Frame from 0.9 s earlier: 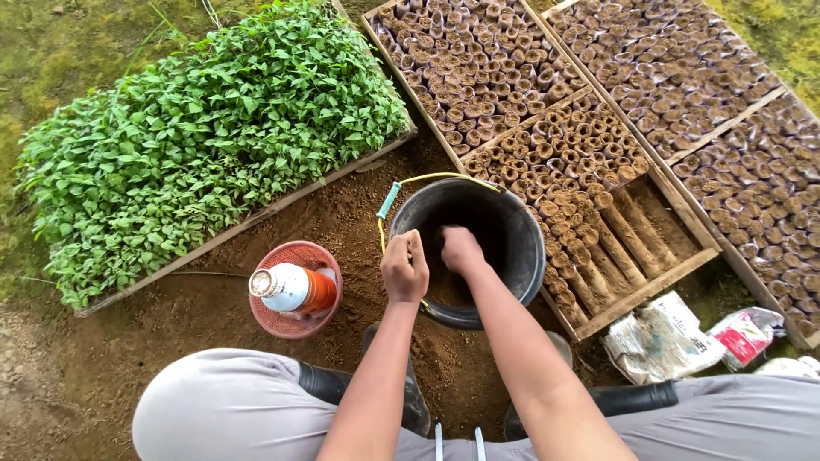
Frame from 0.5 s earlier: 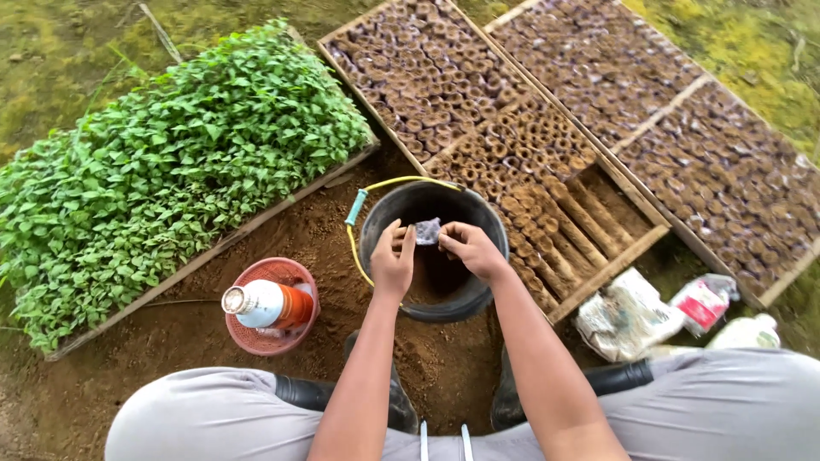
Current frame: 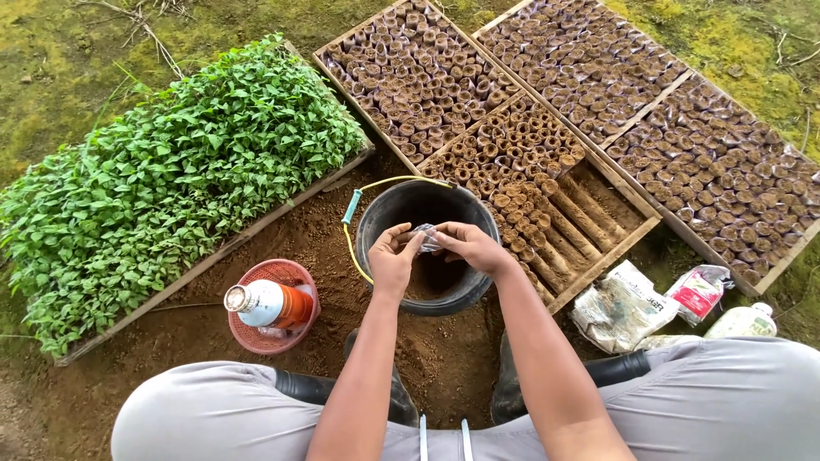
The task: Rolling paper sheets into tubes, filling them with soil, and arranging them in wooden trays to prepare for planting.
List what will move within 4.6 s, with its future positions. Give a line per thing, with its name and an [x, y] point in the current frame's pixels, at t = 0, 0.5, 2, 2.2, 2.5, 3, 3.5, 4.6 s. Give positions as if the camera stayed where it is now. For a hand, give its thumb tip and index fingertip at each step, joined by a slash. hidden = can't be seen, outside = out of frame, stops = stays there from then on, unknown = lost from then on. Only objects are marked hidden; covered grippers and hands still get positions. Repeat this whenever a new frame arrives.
small clear plastic sleeve: [427, 237] [432, 231] [441, 221] [451, 229] [450, 228] [447, 225] [449, 230] [408, 234]
left hand: [422, 235]/[410, 226] [423, 230]/[414, 222] [459, 253]/[444, 233] [466, 259]/[452, 239] [465, 259]/[451, 237] [465, 258]/[449, 240] [468, 262]/[451, 242] [403, 258]/[412, 244]
right hand: [437, 235]/[430, 235] [438, 229]/[441, 234] [453, 214]/[455, 205] [456, 211]/[455, 206] [455, 215]/[457, 204] [466, 209]/[467, 205] [453, 212]/[455, 204] [429, 289]/[421, 290]

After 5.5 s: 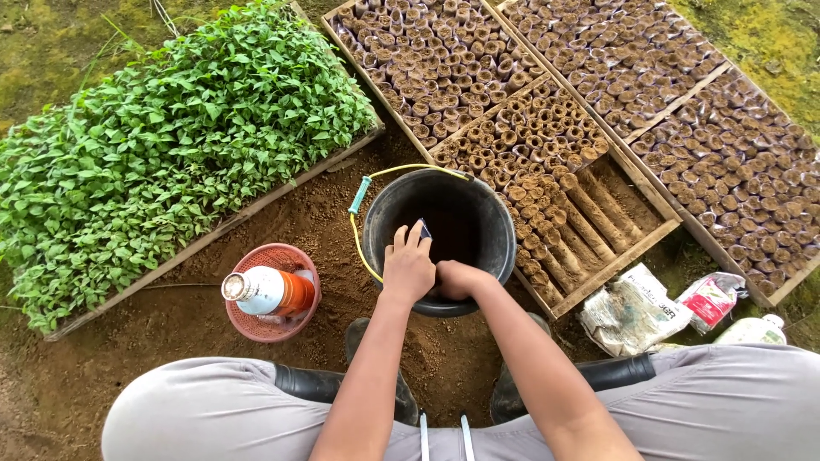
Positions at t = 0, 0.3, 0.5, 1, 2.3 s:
small clear plastic sleeve: [424, 232] [433, 236] [442, 237] [443, 237] hidden
left hand: [425, 262]/[427, 241] [433, 270]/[434, 246] [439, 272]/[444, 247] [440, 272]/[443, 250] [431, 265]/[435, 241]
right hand: [431, 298]/[436, 292] [454, 259]/[449, 250] [453, 240]/[450, 228] [454, 235]/[455, 223] [453, 248]/[450, 243]

